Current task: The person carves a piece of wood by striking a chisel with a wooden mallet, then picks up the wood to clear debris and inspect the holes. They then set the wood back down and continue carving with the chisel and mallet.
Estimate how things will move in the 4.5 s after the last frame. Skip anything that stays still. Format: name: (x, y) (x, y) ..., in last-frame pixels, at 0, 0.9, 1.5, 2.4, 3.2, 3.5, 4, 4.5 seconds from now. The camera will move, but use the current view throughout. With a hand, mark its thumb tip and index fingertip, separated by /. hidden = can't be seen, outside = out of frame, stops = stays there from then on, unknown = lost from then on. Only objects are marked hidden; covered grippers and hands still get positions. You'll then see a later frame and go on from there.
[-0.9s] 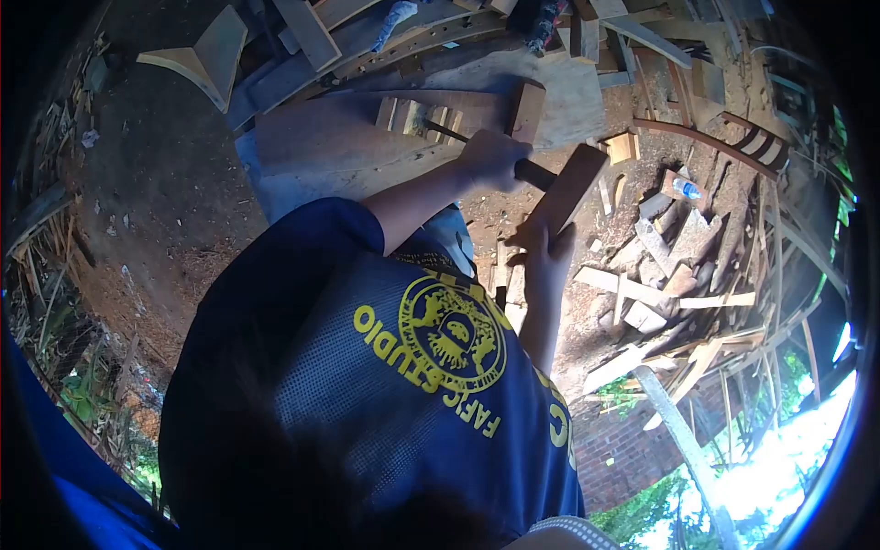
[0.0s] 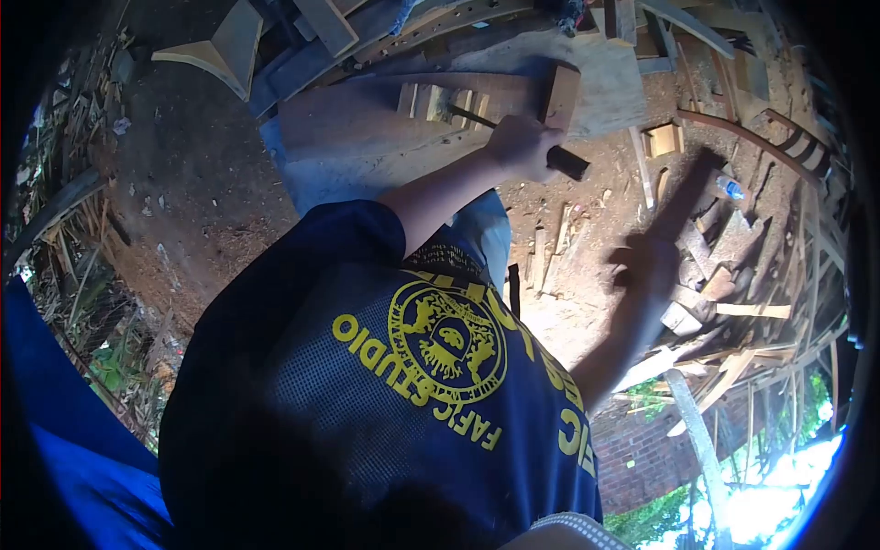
chisel with dark wooden handle: (523, 140) (523, 142) (518, 160) (493, 144) (511, 143) stops
wooden block mallet: (679, 203) (715, 270) (677, 263) (749, 405) (691, 244) (586, 183) (689, 225) (718, 281)
left hand: (555, 161)/(549, 150) (556, 162)/(555, 151) (546, 181)/(551, 169) (525, 167)/(521, 150) (547, 163)/(543, 152) (545, 159)/(542, 151) (548, 157)/(545, 145) (548, 154)/(543, 141)
right hand: (653, 247)/(645, 237) (679, 267)/(679, 261) (660, 267)/(664, 267) (647, 323)/(676, 318) (650, 262)/(654, 249) (578, 221)/(578, 217) (664, 236)/(663, 224) (675, 244)/(676, 235)

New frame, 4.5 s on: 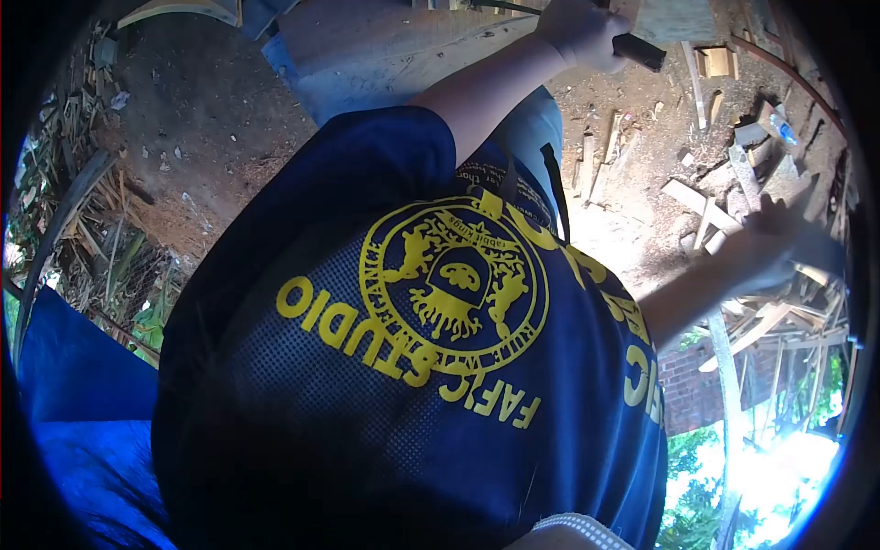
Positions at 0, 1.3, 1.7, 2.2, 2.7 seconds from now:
chisel with dark wooden handle: (575, 26) (572, 22) (564, 24) (575, 21) (402, 33)
wooden block mallet: (804, 245) (671, 86) (666, 81) (690, 123) (684, 131)
left hand: (624, 50)/(617, 35) (620, 40)/(614, 29) (614, 48)/(608, 36) (614, 45)/(612, 28) (452, 23)/outside
right hand: (768, 187)/(766, 176) (670, 112)/(660, 113) (677, 122)/(667, 116) (684, 142)/(675, 135) (678, 147)/(673, 148)

